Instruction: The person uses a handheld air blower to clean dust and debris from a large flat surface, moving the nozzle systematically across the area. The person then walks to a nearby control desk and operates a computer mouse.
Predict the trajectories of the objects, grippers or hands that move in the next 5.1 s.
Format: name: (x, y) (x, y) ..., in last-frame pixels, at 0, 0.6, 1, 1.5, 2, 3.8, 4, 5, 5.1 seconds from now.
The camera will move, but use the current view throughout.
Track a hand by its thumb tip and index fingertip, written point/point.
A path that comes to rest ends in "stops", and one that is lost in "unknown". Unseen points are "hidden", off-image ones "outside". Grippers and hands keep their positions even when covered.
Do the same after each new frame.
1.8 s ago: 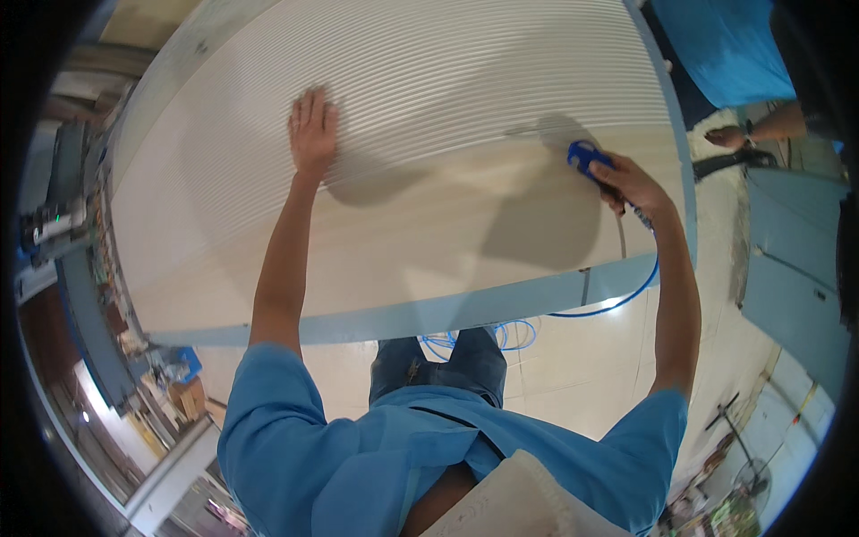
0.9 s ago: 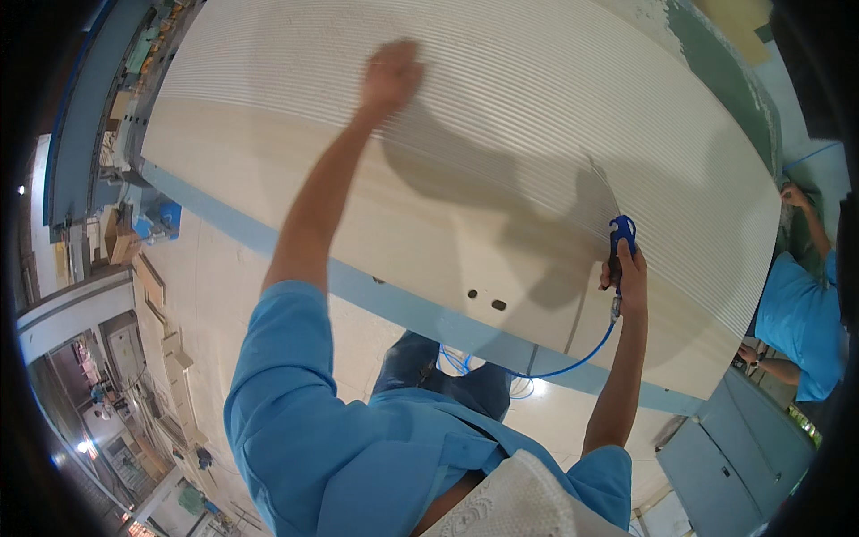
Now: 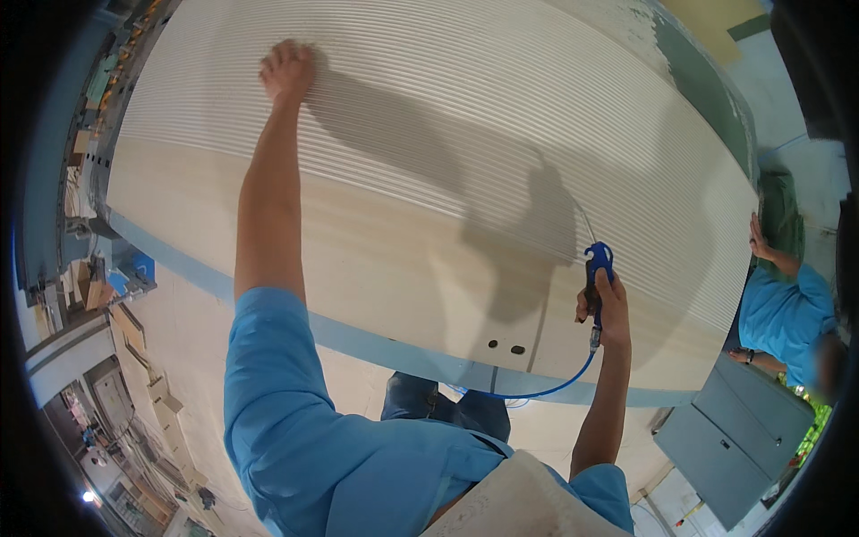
blue air blow gun with hose: (599, 270) (644, 209) (658, 220) (656, 220) (698, 215) (591, 179) (637, 162) (619, 32) (615, 29)
left hand: (320, 42)/(300, 35) (563, 78)/(565, 56) (510, 17)/outside (584, 55)/(581, 36) (622, 108)/(617, 80) (436, 117)/(408, 87) (448, 117)/(412, 88) (465, 124)/(473, 99) (464, 124)/(472, 100)
right hand: (601, 266)/(591, 276) (645, 204)/(637, 216) (660, 216)/(649, 225) (658, 216)/(646, 225) (698, 208)/(685, 215) (580, 175)/(576, 194) (635, 153)/(628, 169) (616, 37)/(625, 45) (619, 43)/(627, 45)

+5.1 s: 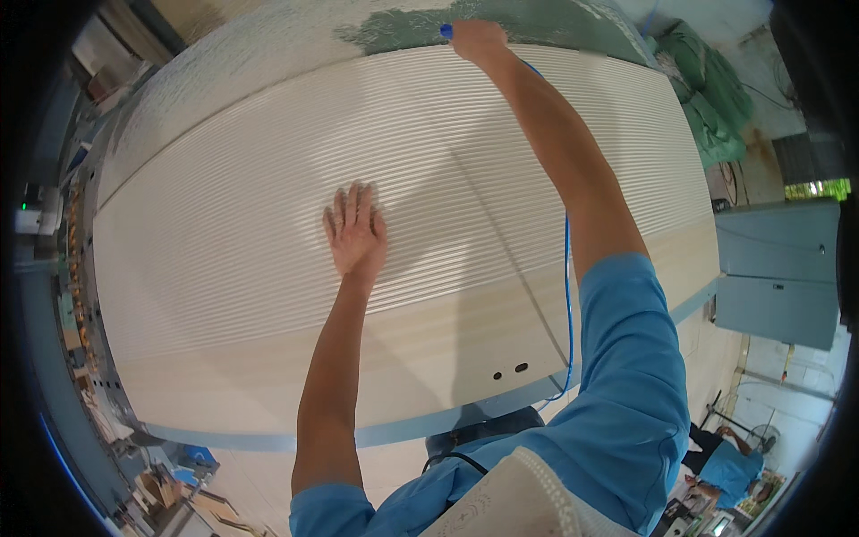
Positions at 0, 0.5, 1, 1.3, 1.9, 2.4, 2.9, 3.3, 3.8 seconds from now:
blue air blow gun with hose: (448, 31) (558, 49) (626, 76) (541, 56) (401, 60) (487, 46) (459, 145) (363, 285) (263, 280)
left hand: (375, 213)/(369, 187) (369, 215)/(363, 189) (364, 220)/(357, 192) (368, 221)/(361, 192) (374, 221)/(365, 192) (374, 217)/(364, 190) (384, 204)/(370, 178) (250, 289)/(235, 268) (203, 304)/(187, 292)
right hand: (459, 41)/(468, 37) (541, 53)/(542, 47) (604, 55)/(607, 54) (533, 51)/(542, 64) (391, 56)/(403, 71) (475, 41)/(465, 52) (457, 134)/(469, 157) (357, 279)/(381, 285) (256, 278)/(277, 282)

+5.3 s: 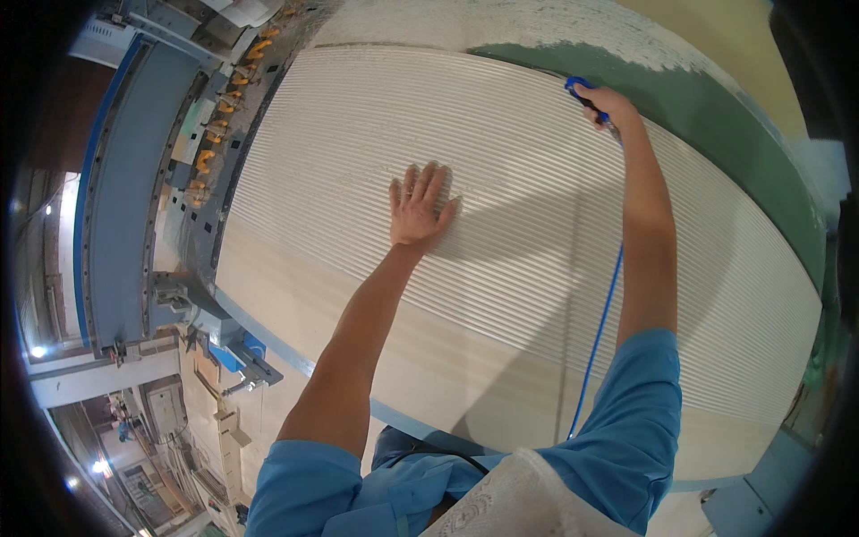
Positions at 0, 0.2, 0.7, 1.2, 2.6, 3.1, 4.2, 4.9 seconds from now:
blue air blow gun with hose: (582, 91) (532, 76) (681, 129) (550, 71) (511, 48) (660, 209) (415, 351) (522, 519)
right hand: (573, 85)/(583, 104) (524, 70)/(531, 90) (669, 114)/(660, 121) (542, 64)/(548, 79) (496, 40)/(489, 51) (656, 197)/(659, 225) (408, 348)/(423, 357) (519, 511)/(519, 517)

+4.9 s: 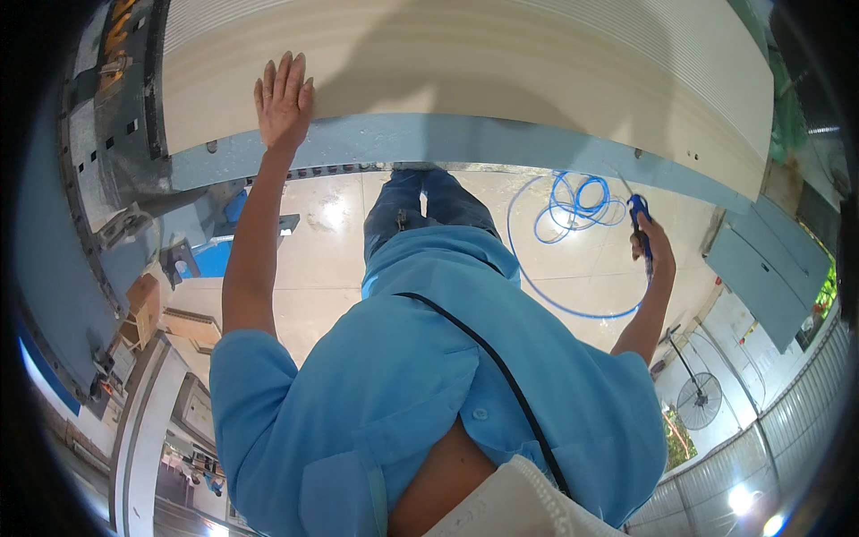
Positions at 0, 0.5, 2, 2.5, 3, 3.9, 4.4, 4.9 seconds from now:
blue air blow gun with hose: (639, 219) (457, 152) outside outside outside hidden hidden (166, 20)
left hand: (309, 82)/(303, 55) (296, 85)/(278, 63) outside outside outside outside outside outside
right hand: (635, 209)/(632, 221) (460, 151)/(463, 159) outside outside outside unknown

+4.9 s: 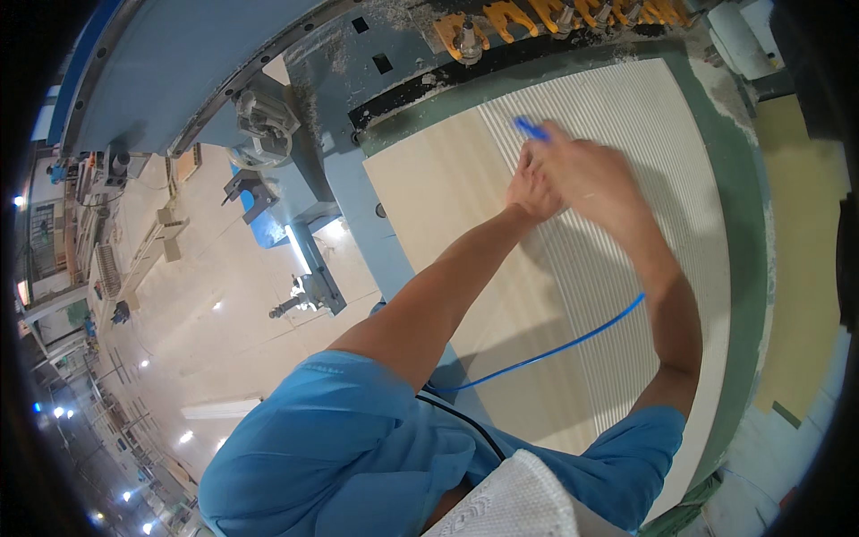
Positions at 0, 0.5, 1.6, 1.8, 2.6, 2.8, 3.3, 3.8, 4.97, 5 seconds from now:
blue air blow gun with hose: (533, 130) (408, 119) (506, 80) (581, 57) (609, 86) (596, 74) (637, 53) (675, 176) (549, 448) (551, 434)
right hand: (544, 152)/(553, 141) (435, 150)/(430, 109) (510, 102)/(533, 84) (574, 75)/(596, 67) (611, 92)/(621, 85) (593, 86)/(607, 86) (639, 69)/(646, 62) (667, 177)/(676, 180) (555, 453)/(545, 445) (557, 444)/(548, 435)

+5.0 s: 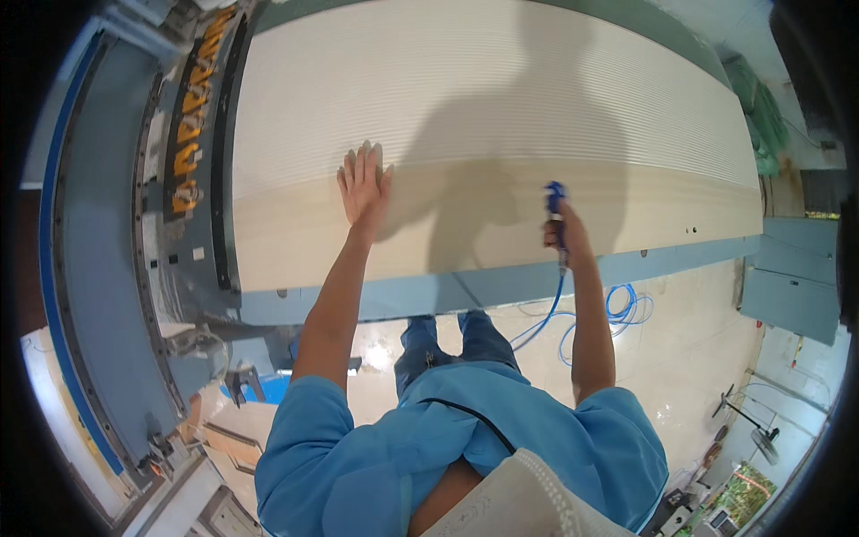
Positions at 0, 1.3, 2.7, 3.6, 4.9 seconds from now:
blue air blow gun with hose: (556, 205) outside (627, 222) (534, 90) (334, 98)
left hand: (388, 171)/(373, 147) (383, 171)/(371, 146) (445, 192)/(434, 168) (410, 172)/(386, 154) (423, 173)/(400, 156)
right hand: (569, 201)/(557, 209) outside (626, 213)/(612, 216) (533, 83)/(530, 105) (327, 94)/(340, 109)

